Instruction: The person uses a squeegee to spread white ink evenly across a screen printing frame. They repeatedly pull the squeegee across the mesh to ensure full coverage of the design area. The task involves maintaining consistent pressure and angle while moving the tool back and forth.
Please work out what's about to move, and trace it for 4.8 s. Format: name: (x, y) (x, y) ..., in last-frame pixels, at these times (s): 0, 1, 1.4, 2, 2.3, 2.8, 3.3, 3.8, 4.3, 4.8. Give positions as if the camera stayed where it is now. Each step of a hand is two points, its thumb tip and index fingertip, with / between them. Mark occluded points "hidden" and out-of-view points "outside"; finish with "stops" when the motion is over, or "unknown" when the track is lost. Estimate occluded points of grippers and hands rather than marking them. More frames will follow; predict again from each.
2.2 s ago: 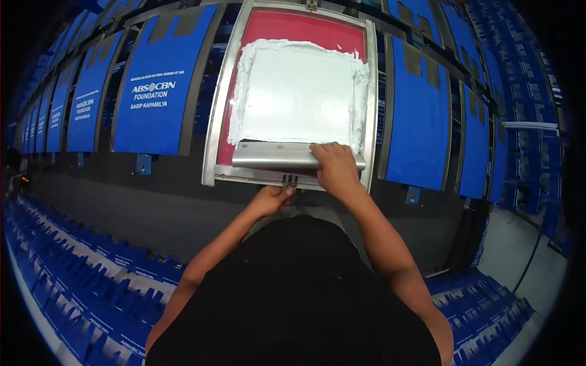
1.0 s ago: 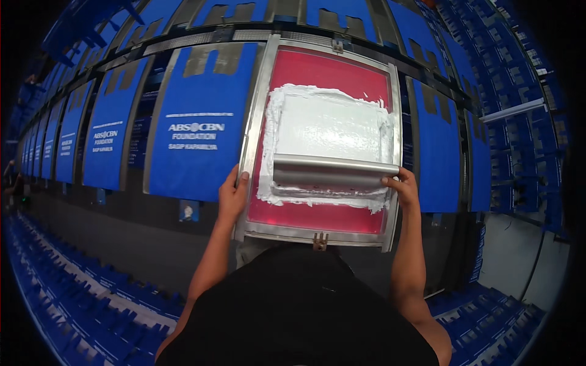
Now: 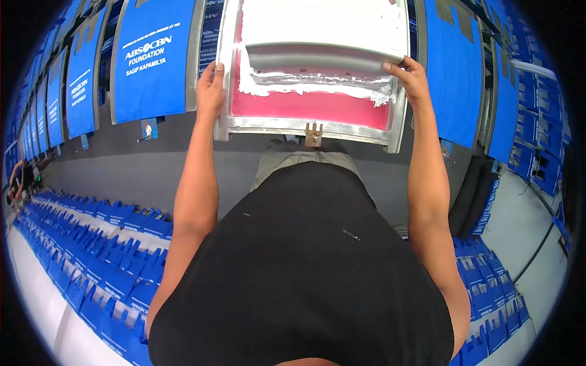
metal screen printing frame with red mesh: (315, 44) (320, 27) stops
metal-handled squeegee: (322, 59) (333, 51) (332, 7) (328, 83) outside (328, 36) (331, 61) (332, 57) (331, 43) outside
left hand: (222, 64)/(217, 61) (270, 46)/(274, 34) (280, 15)/outside (273, 85)/(278, 66) outside (271, 40)/(278, 26) (274, 63)/(283, 44) (266, 56)/(277, 40) (271, 39)/(276, 27) outside
right hand: (385, 66)/(386, 58) (394, 68)/(384, 54) (384, 24)/(377, 14) (384, 95)/(376, 79) (386, 7)/outside (385, 52)/(375, 39) (387, 73)/(376, 57) (393, 71)/(380, 55) (394, 55)/(380, 41) outside

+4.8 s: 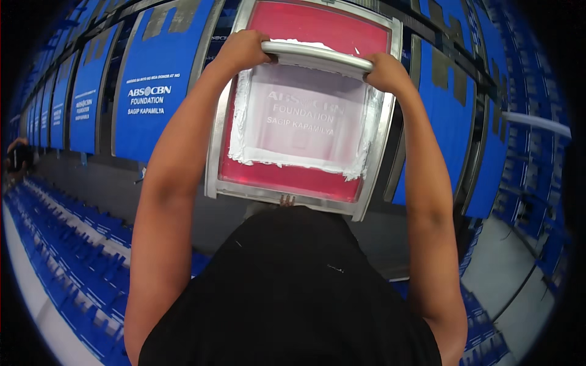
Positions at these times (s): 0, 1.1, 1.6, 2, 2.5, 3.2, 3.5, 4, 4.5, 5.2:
metal screen printing frame with red mesh: (303, 106) (302, 121) (322, 143) (263, 129) (309, 107) (302, 107) (304, 101) stops
metal-handled squeegee: (317, 59) (289, 217) (325, 197) (272, 157) (316, 131) (312, 116) (314, 118) (311, 119) (290, 168) (315, 67)
left hand: (274, 56)/(267, 40) (284, 238)/(279, 247) (275, 234)/(263, 230) (170, 176)/(166, 163) (219, 131)/(216, 122) (217, 115)/(212, 106) (224, 118)/(214, 107) (261, 113)/(261, 104) (240, 167)/(246, 151) (270, 71)/(268, 57)
right hand: (373, 74)/(363, 60) (319, 231)/(310, 217) (380, 220)/(383, 208) (339, 175)/(342, 158) (365, 153)/(369, 142) (366, 136)/(370, 125) (365, 139)/(369, 127) (363, 141)/(359, 129) (347, 181)/(341, 163) (364, 93)/(358, 79)

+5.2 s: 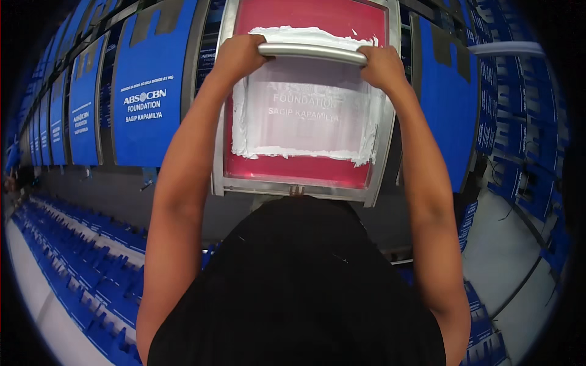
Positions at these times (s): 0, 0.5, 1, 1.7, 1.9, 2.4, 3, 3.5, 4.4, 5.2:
metal screen printing frame with red mesh: (305, 93) (305, 93) (305, 93) (305, 93) (305, 93) (305, 93) (307, 94) (308, 84) (304, 84) (343, 96)
metal-handled squeegee: (312, 54) (311, 73) (308, 109) (313, 58) (306, 128) (308, 45) (303, 33) (311, 150) (315, 110) (364, 123)
left hand: (265, 65)/(261, 51) (262, 82)/(261, 71) (257, 118)/(259, 104) (269, 68)/(264, 55) (257, 130)/(257, 113) (264, 51)/(256, 36) (302, 199)/(301, 205) (308, 191)/(303, 203) (215, 127)/(221, 119) (275, 135)/(265, 125)
right hand: (367, 74)/(358, 60) (365, 95)/(357, 80) (365, 124)/(355, 107) (368, 79)/(360, 64) (368, 135)/(358, 120) (367, 57)/(354, 45) (354, 43)/(339, 26) (343, 164)/(331, 152) (371, 123)/(370, 113) (413, 141)/(412, 128)

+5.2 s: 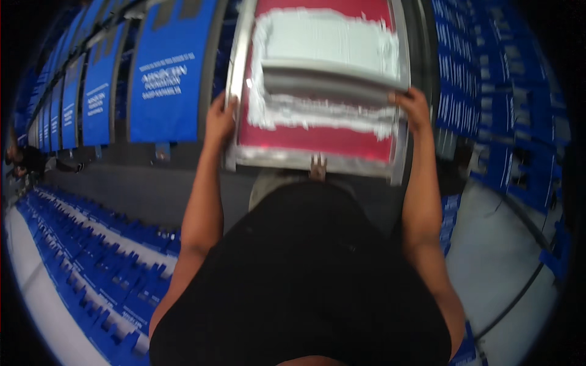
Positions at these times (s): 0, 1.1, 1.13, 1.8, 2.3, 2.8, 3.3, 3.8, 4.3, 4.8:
metal screen printing frame with red mesh: (322, 69) (313, 53) stops
metal-handled squeegee: (333, 84) (316, 71) (319, 59) (309, 93) (313, 12) (310, 45) (316, 66) (316, 74) (318, 73) outside
left hand: (236, 99)/(230, 93) (261, 73)/(259, 62) (264, 59)/(262, 49) (259, 100)/(260, 84) (267, 20)/(268, 12) (259, 53)/(263, 41) (265, 68)/(271, 54) (264, 72)/(271, 60) (261, 76)/(269, 59) outside
right hand: (391, 100)/(391, 88) (378, 85)/(368, 73) (382, 71)/(371, 59) (370, 106)/(361, 91) (365, 26)/(357, 18) (365, 54)/(356, 44) (370, 75)/(361, 61) (369, 83)/(360, 69) (375, 78)/(365, 66) outside

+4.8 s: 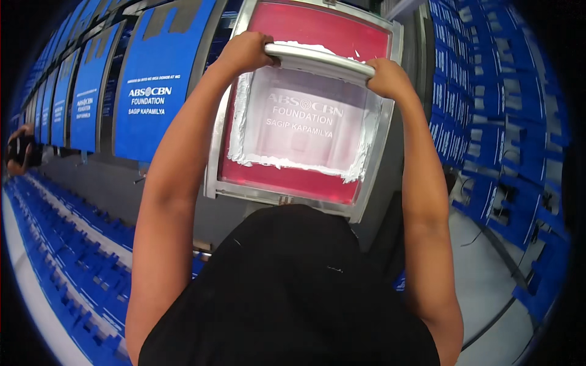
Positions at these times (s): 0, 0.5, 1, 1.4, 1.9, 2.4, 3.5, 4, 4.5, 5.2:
metal-handled squeegee: (320, 62) (297, 59) (261, 200) (263, 218) (272, 209) (289, 107) (314, 80) (302, 120) (296, 158) (296, 56)
left hand: (277, 57)/(271, 39) (265, 224)/(266, 227) (259, 248)/(256, 256) (264, 245)/(261, 247) (235, 213)/(229, 198) (235, 101)/(239, 89) (268, 84)/(268, 73) (254, 118)/(261, 105) (250, 148)/(259, 135) (253, 213)/(246, 213)
right hand: (376, 81)/(367, 70) (345, 80)/(339, 63) (294, 215)/(285, 199) (302, 235)/(298, 219) (319, 224)/(317, 209) (348, 138)/(345, 127) (360, 105)/(354, 88) (350, 139)/(344, 123) (345, 169)/(337, 155) (357, 74)/(352, 63)

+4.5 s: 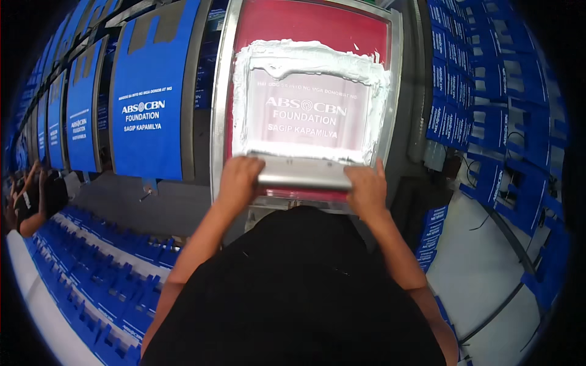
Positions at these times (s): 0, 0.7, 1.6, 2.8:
metal screen printing frame with red mesh: (308, 106) (308, 106) (304, 107) (412, 134)
metal-handled squeegee: (305, 174) (290, 62) (295, 229) (442, 216)
left hand: (255, 170)/(263, 156) (269, 233)/(261, 232) (293, 244)/(291, 249) (379, 235)/(366, 217)
right hand: (356, 178)/(347, 165) (360, 77)/(352, 63) (328, 240)/(320, 229) (470, 235)/(475, 226)

